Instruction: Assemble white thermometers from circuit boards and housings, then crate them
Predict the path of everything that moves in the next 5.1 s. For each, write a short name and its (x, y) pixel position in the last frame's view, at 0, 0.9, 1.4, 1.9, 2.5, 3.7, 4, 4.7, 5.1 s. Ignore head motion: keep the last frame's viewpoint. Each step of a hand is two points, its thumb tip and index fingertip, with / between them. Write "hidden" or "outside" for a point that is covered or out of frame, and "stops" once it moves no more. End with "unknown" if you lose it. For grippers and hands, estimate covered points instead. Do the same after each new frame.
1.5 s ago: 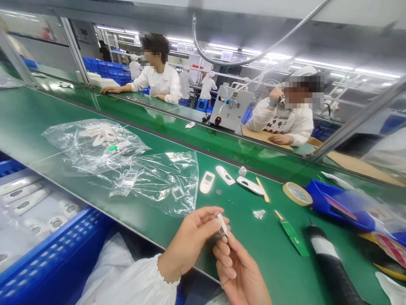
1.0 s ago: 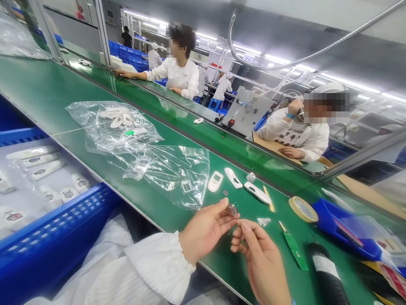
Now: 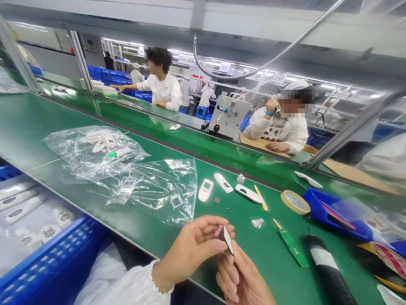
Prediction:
white backlight plate: (228, 240) (224, 232) (233, 228) (252, 235) (256, 236) (240, 243) (238, 242) (249, 245) (249, 245)
dark LCD glass: (223, 238) hidden hidden hidden hidden (219, 220) (219, 222) (230, 234) (233, 235)
clear plastic display frame: hidden hidden (230, 229) (249, 234) (253, 235) (219, 221) (218, 223) (229, 236) (232, 237)
pink connector strip: (219, 231) (218, 223) hidden hidden hidden hidden hidden hidden hidden
left hand: (227, 244)/(229, 222) (226, 234)/(225, 217) (234, 239)/(240, 227) (260, 241)/(260, 237) (262, 240)/(259, 229) (217, 208)/(227, 211) (218, 209)/(226, 210) (232, 221)/(241, 226) (235, 222)/(243, 226)
right hand: (232, 241)/(229, 261) (228, 233)/(219, 254) (233, 246)/(230, 218) (253, 247)/(244, 220) (255, 245)/(249, 225) (241, 246)/(241, 239) (240, 247)/(239, 239) (240, 233)/(235, 231) (243, 234)/(237, 231)

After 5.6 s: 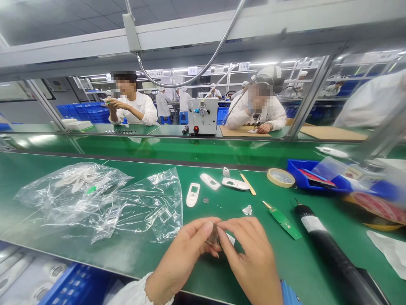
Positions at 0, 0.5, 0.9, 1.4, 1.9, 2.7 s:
dark LCD glass: (214, 236) (215, 235) (215, 235) (216, 233) (216, 231) (225, 234)
clear plastic display frame: (213, 238) (214, 237) (214, 237) (215, 235) (215, 233) (225, 235)
left hand: (213, 221)/(223, 223) (213, 220)/(224, 223) (214, 221)/(225, 224) (212, 221)/(221, 222) (215, 221)/(221, 220) (223, 242)/(231, 225)

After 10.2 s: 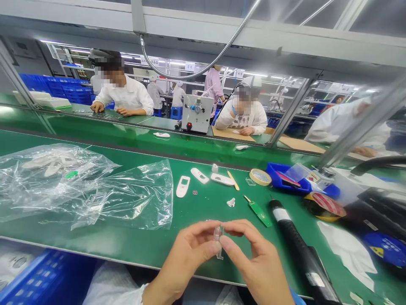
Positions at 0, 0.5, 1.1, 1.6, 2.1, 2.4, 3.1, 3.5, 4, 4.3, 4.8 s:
white backlight plate: (213, 226) (213, 226) (213, 226) (213, 226) (213, 226) (213, 226) (212, 226) (218, 225) (219, 234) (225, 239) (337, 276)
dark LCD glass: (220, 240) (220, 237) (219, 238) (215, 237) (205, 234) (199, 230) (198, 229) (198, 227) (203, 229) (208, 232) (272, 256)
clear plastic display frame: (218, 242) (219, 239) (217, 240) (214, 239) (205, 235) (199, 231) (198, 231) (198, 229) (203, 231) (208, 234) (272, 257)
left hand: (221, 243)/(222, 223) (220, 240)/(222, 222) (221, 242)/(224, 224) (213, 235)/(219, 221) (198, 222)/(212, 219) (193, 219)/(206, 214) (191, 218)/(205, 215) (192, 219)/(205, 216) (198, 221)/(212, 218) (203, 221)/(217, 219) (265, 241)/(284, 245)
right hand: (225, 235)/(222, 230) (224, 233)/(222, 226) (224, 236)/(222, 229) (221, 238)/(216, 226) (239, 226)/(231, 219) (220, 230)/(219, 222) (212, 229)/(214, 229) (219, 228)/(220, 225) (224, 242)/(221, 230) (230, 248)/(230, 229) (351, 281)/(334, 268)

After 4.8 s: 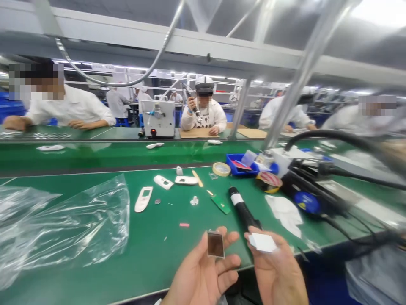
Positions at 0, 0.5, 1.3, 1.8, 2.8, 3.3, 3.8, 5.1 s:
white backlight plate: (263, 242) outside outside outside hidden hidden (165, 249) (146, 251)
dark LCD glass: (216, 245) (399, 296) outside outside (286, 268) (192, 254) (168, 254) hidden
clear plastic display frame: (216, 246) (400, 298) outside outside (286, 270) (192, 256) (168, 256) hidden
left hand: (210, 233)/(225, 230) (380, 272)/(402, 279) outside outside (273, 246)/(288, 247) (182, 242)/(194, 236) (161, 246)/(171, 237) (151, 236)/(159, 230)
right hand: (269, 243)/(262, 235) outside outside outside unknown

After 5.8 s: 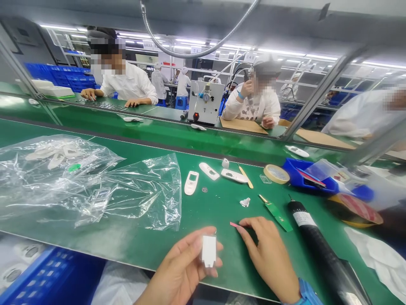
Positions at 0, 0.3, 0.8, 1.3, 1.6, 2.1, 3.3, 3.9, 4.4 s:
white backlight plate: (209, 251) (211, 253) (213, 255) (212, 256) (213, 257) (216, 257) (220, 260) (220, 262) (217, 258)
pink connector strip: (233, 225) (236, 236) (225, 244) stops
left hand: (203, 235)/(213, 229) (205, 235)/(216, 231) (206, 238)/(217, 235) (209, 241)/(217, 235) (209, 241)/(217, 237) (212, 243)/(221, 238) (216, 245)/(226, 240) (216, 245)/(226, 242) (213, 240)/(224, 239)
right hand: (239, 225)/(238, 224) (246, 236)/(242, 243) (241, 245)/(233, 249) (241, 247)/(231, 253) (238, 247)/(229, 251) (233, 255)/(223, 254) (235, 251)/(228, 254) (234, 253)/(227, 258) (229, 250)/(225, 251)

